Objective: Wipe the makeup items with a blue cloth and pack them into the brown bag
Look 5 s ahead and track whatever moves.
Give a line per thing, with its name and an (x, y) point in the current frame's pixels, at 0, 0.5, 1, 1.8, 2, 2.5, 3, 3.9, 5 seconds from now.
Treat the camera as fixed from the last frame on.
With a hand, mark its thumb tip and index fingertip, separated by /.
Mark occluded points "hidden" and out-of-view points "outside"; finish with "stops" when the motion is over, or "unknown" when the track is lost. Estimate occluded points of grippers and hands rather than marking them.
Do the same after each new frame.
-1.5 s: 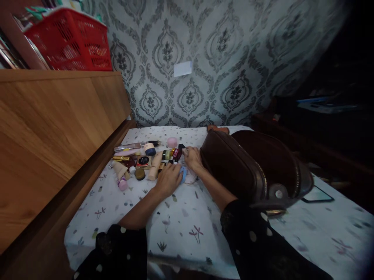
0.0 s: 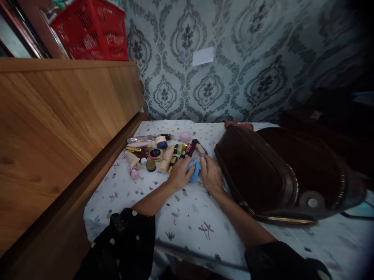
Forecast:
blue cloth: (195, 170) (191, 166) (193, 168) (194, 171) (195, 172) (195, 172) (196, 171) (195, 170) (185, 162)
pink jar: (185, 137) (185, 137) (185, 137) (185, 137) (185, 137) (183, 135) (183, 138) (188, 132) (196, 163)
round pale pink compact: (201, 172) (199, 171) (202, 169) (207, 166) stops
left hand: (193, 166)/(195, 163) (189, 162)/(192, 160) (192, 164)/(197, 160) (192, 167)/(196, 163) (192, 167)/(196, 163) (194, 167)/(197, 164) (194, 167)/(196, 165) (193, 167)/(196, 165) (188, 153)/(191, 153)
right hand: (201, 159)/(196, 158) (191, 176)/(190, 158) unknown

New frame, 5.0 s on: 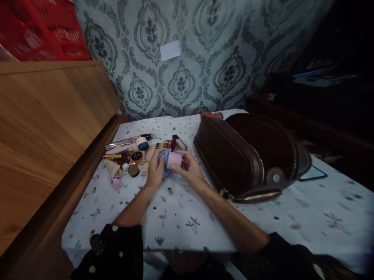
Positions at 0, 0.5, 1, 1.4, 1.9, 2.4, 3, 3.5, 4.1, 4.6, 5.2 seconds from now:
blue cloth: (164, 162) (159, 155) (154, 149) (170, 168) (159, 166) (130, 167) (98, 167) (107, 160) (118, 151) (136, 159) (167, 172)
pink jar: (174, 161) (169, 167) (178, 165) (176, 166) (174, 168) (174, 169) (175, 167) stops
small jar with yellow lid: hidden hidden hidden hidden hidden hidden (117, 149) hidden hidden hidden (175, 161)
green jar with dark lid: hidden (161, 146) (158, 139) (175, 155) (161, 153) (161, 149) stops
left hand: (165, 152)/(169, 151) (156, 150)/(159, 142) (160, 146)/(156, 137) (175, 162)/(177, 150) (161, 157)/(159, 150) (128, 150)/(128, 143) (102, 157)/(110, 154) unknown
right hand: (170, 165)/(176, 154) (170, 175)/(164, 161) (172, 167)/(176, 150) (178, 158)/(177, 147) (170, 173)/(170, 160) (170, 173)/(169, 159) (171, 171)/(171, 158) (171, 169)/(174, 155) (172, 172)/(172, 158) (174, 172)/(171, 160) (174, 162)/(172, 155)

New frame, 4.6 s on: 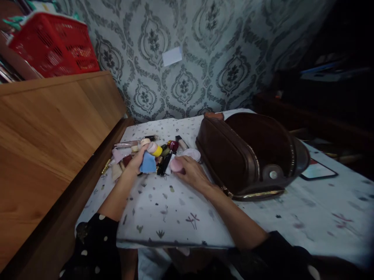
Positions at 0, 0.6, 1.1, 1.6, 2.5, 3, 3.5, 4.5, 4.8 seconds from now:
blue cloth: (140, 158) (168, 170) (158, 180) (161, 170) (175, 157) (167, 159) stops
pink jar: (176, 165) (178, 164) (180, 164) (183, 157) (182, 153) (177, 160) (176, 157) (177, 157) (178, 154)
small jar with yellow lid: hidden (175, 159) (169, 170) (177, 174) stops
right hand: (176, 171)/(173, 160) (174, 160)/(173, 154) (177, 170)/(175, 157) (177, 164)/(181, 145) (175, 164)/(177, 143) (173, 169)/(173, 147) (173, 165)/(174, 152) (177, 161)/(176, 149) (177, 158)/(181, 148)

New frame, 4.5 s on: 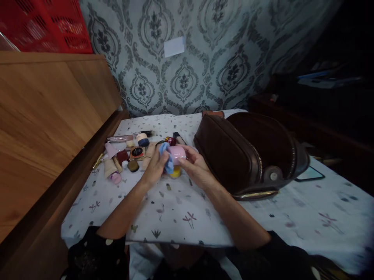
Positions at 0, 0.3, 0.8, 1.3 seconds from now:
blue cloth: (167, 157) (169, 156) (163, 160) (214, 156)
pink jar: (177, 155) (179, 152) (179, 156) (288, 141)
left hand: (169, 150)/(170, 147) (177, 155)/(173, 148) (167, 146)/(169, 146) (225, 135)/(224, 134)
right hand: (178, 158)/(176, 146) (178, 156)/(181, 145) (173, 168)/(177, 146) (303, 162)/(285, 113)

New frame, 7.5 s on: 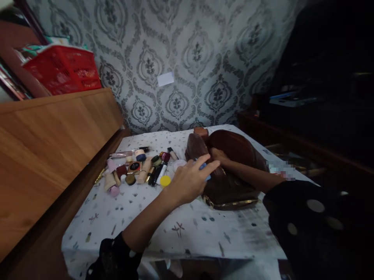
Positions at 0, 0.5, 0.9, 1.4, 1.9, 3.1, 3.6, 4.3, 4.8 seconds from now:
blue cloth: (204, 169) (178, 168) (147, 172) (113, 164) hidden (119, 170) (118, 167) (117, 161) (124, 166)
left hand: (203, 177)/(218, 162) (178, 178)/(186, 165) (147, 173)/(150, 167) (115, 162)/(117, 159) (132, 152)/(132, 148) (128, 170)/(126, 168) unknown
right hand: (203, 155)/(207, 155) (200, 146)/(205, 154) (207, 149)/(207, 151) (198, 189)/(188, 189) (160, 192)/(154, 195) (162, 195)/(156, 198) (169, 181)/(164, 176) (167, 166)/(166, 163) (162, 155)/(163, 151)

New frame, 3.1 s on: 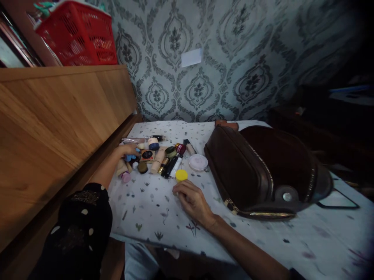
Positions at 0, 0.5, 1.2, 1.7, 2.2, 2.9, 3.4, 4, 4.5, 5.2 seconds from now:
blue cloth: (131, 157) (131, 153) (130, 147) (139, 154) (138, 158) (152, 157) (157, 160) (151, 155) (158, 162) (163, 164)
dark red bottle with white cap: (134, 161) (134, 161) (134, 155) (142, 166) (141, 170) (161, 164) (175, 166) (168, 172) (167, 176) (172, 171)
magenta jar with gold lid: (181, 149) (181, 149) (181, 149) (178, 146) (176, 140) (178, 146) stops
right hand: (179, 191)/(172, 194) (188, 178)/(182, 172) (184, 159)/(182, 156) (178, 147)/(179, 143) (175, 145)/(178, 138) (161, 168)/(165, 154) (179, 170)/(178, 163) (173, 178)/(171, 169) (171, 182)/(170, 172) (177, 174)/(174, 168)

